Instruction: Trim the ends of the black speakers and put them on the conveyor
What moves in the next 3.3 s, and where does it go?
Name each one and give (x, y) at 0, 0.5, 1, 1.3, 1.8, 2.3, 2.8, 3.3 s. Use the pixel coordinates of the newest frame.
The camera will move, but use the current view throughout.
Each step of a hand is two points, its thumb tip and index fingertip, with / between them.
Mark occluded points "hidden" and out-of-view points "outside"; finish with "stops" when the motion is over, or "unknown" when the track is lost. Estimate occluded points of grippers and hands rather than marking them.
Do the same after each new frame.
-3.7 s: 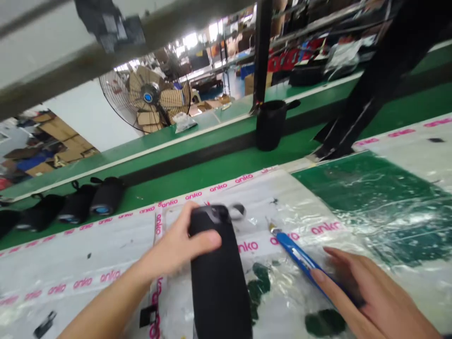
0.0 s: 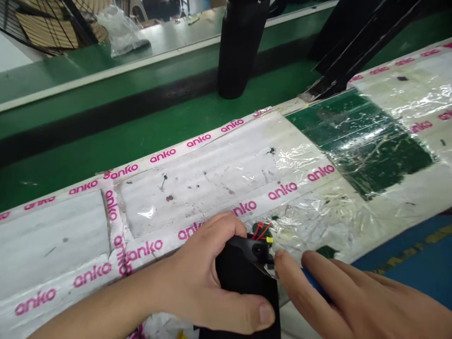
black cylindrical speaker: (242, 292) (228, 317) (238, 314) (239, 316) (231, 302) (230, 299) (235, 308) (233, 311)
blue utility knife: hidden hidden (317, 300) (292, 292) (283, 292) (273, 286) (267, 266) (275, 281)
left hand: (281, 330)/(240, 255) (203, 299)/(257, 246) outside/(256, 262) outside/(249, 264) outside/(230, 257) outside/(232, 260) (271, 322)/(247, 265) (264, 325)/(237, 256)

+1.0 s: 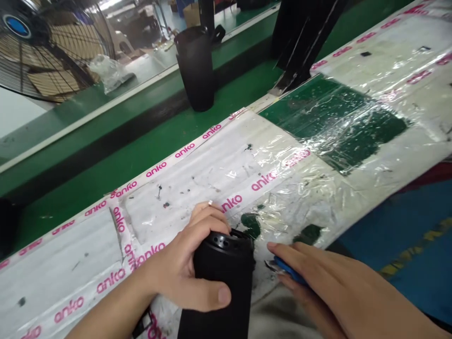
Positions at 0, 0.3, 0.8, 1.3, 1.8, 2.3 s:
black cylindrical speaker: (219, 287) (215, 285) (212, 278) (212, 276) (218, 283) (215, 285)
blue utility knife: (291, 271) (272, 268) (263, 269) (258, 266) (258, 252) (257, 262)
left hand: (240, 313)/(233, 245) (233, 303)/(227, 247) (238, 307)/(212, 245) (239, 306)/(214, 246) (248, 291)/(227, 249) (241, 294)/(218, 243)
right hand: (302, 270)/(268, 252) (289, 266)/(254, 249) (285, 269)/(250, 249) (282, 271)/(247, 248) (289, 279)/(265, 270) (279, 262)/(254, 256)

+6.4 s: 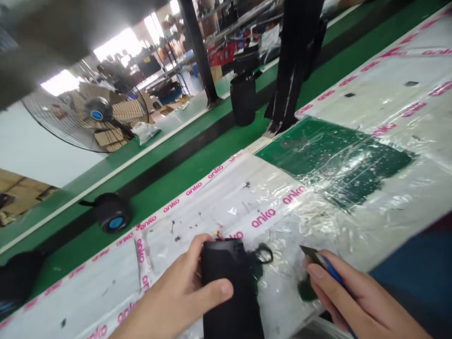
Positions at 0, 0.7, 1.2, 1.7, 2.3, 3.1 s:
black cylindrical speaker: (231, 290) (198, 287) (196, 288) (239, 296) (248, 311) (239, 312)
blue utility knife: (331, 273) (345, 288) hidden hidden (333, 296) (307, 313)
left hand: (228, 285)/(219, 248) (171, 274)/(202, 236) (167, 278)/(201, 236) (236, 302)/(234, 239) outside/(234, 260) outside/(241, 275)

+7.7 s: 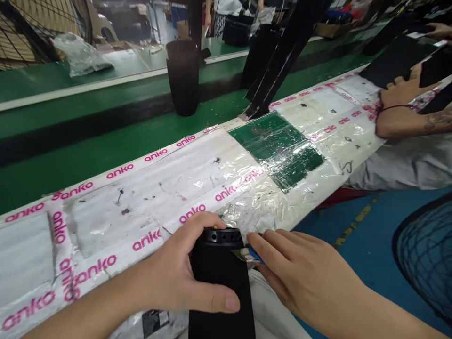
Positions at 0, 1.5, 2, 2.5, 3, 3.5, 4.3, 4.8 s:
black cylindrical speaker: (220, 284) (227, 295) (228, 284) (230, 277) (232, 307) (219, 294) (215, 268) (214, 262)
blue utility knife: (254, 255) (286, 251) (256, 254) (260, 252) (253, 243) (261, 253) (246, 247) (243, 243)
left hand: (234, 306)/(223, 229) (237, 311)/(229, 228) (243, 311)/(236, 233) (252, 306)/(237, 244) (248, 298)/(235, 248) (226, 302)/(218, 214) (229, 303)/(223, 228) (229, 298)/(224, 240)
right hand: (263, 250)/(246, 238) (279, 249)/(262, 240) (285, 262)/(247, 239) (294, 265)/(262, 254) (265, 249)/(264, 256) (277, 254)/(246, 240) (281, 259)/(236, 234) (270, 253)/(237, 236)

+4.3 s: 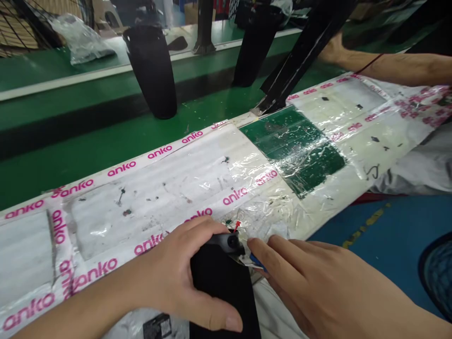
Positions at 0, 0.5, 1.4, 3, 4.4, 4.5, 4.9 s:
black cylindrical speaker: (222, 285) (222, 281) (218, 300) (218, 312) (216, 310) (215, 308) (214, 304)
blue utility knife: (257, 262) (253, 255) (252, 259) (293, 266) (258, 263) stops
left hand: (239, 331)/(231, 238) (241, 330)/(234, 254) (220, 334)/(225, 253) (219, 335)/(214, 259) (229, 338)/(230, 252) stops
right hand: (299, 279)/(247, 247) (284, 268)/(247, 248) (267, 260)/(246, 254) (294, 292)/(270, 249) (278, 267)/(245, 247) (277, 266)/(244, 247) (281, 271)/(245, 252)

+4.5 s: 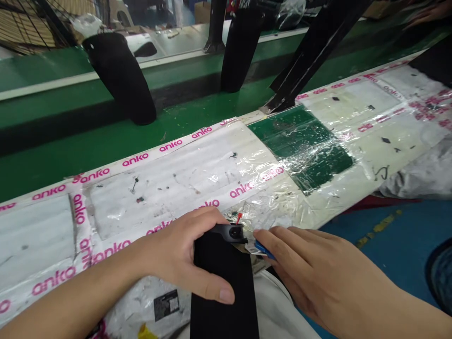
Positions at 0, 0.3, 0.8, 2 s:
right hand: (282, 252)/(251, 234) (286, 257)/(251, 238) (283, 250)/(256, 236) (299, 261)/(266, 247)

